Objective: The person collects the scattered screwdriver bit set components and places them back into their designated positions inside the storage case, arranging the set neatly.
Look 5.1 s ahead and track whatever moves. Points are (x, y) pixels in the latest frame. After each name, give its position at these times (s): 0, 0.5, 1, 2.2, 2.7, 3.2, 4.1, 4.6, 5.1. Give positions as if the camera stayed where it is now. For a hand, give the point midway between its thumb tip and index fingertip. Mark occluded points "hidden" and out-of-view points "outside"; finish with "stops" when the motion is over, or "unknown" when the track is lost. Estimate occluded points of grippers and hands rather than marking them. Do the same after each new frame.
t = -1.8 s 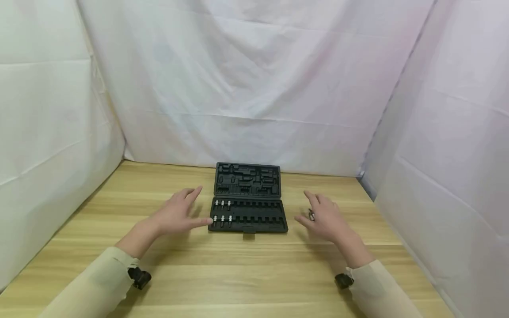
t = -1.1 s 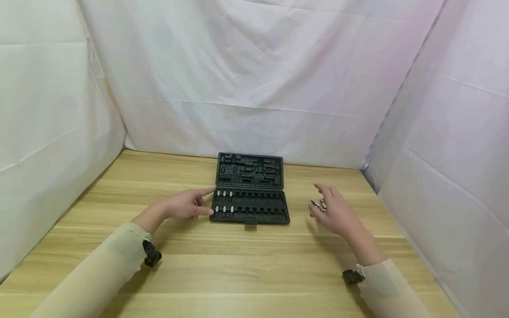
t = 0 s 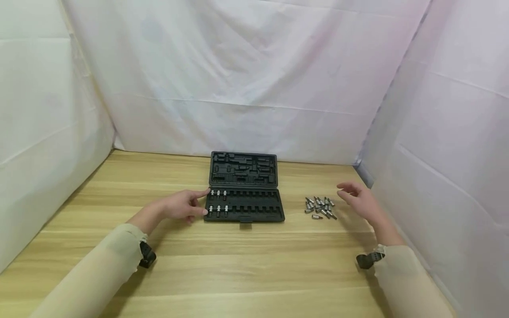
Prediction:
silver screwdriver bit socket: (331, 202) (331, 202) (331, 202) (333, 201) (328, 189) (311, 180) (270, 179) (255, 181) (245, 185)
right hand: (339, 189) (337, 201) (334, 203) (337, 203) (331, 191) (313, 180) (271, 176) (255, 180) (244, 184)

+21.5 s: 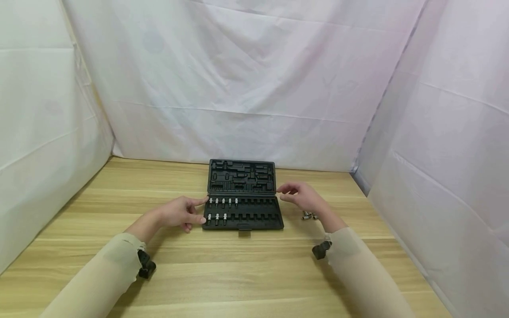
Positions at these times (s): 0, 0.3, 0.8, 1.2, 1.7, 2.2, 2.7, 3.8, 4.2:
silver screwdriver bit socket: (307, 217) (307, 217) (307, 217) (306, 218) (298, 211) (286, 201) (273, 197) (250, 196) (244, 198)
right hand: (280, 195) (294, 203) (305, 218) (305, 221) (299, 210) (287, 199) (273, 194) (249, 196) (244, 199)

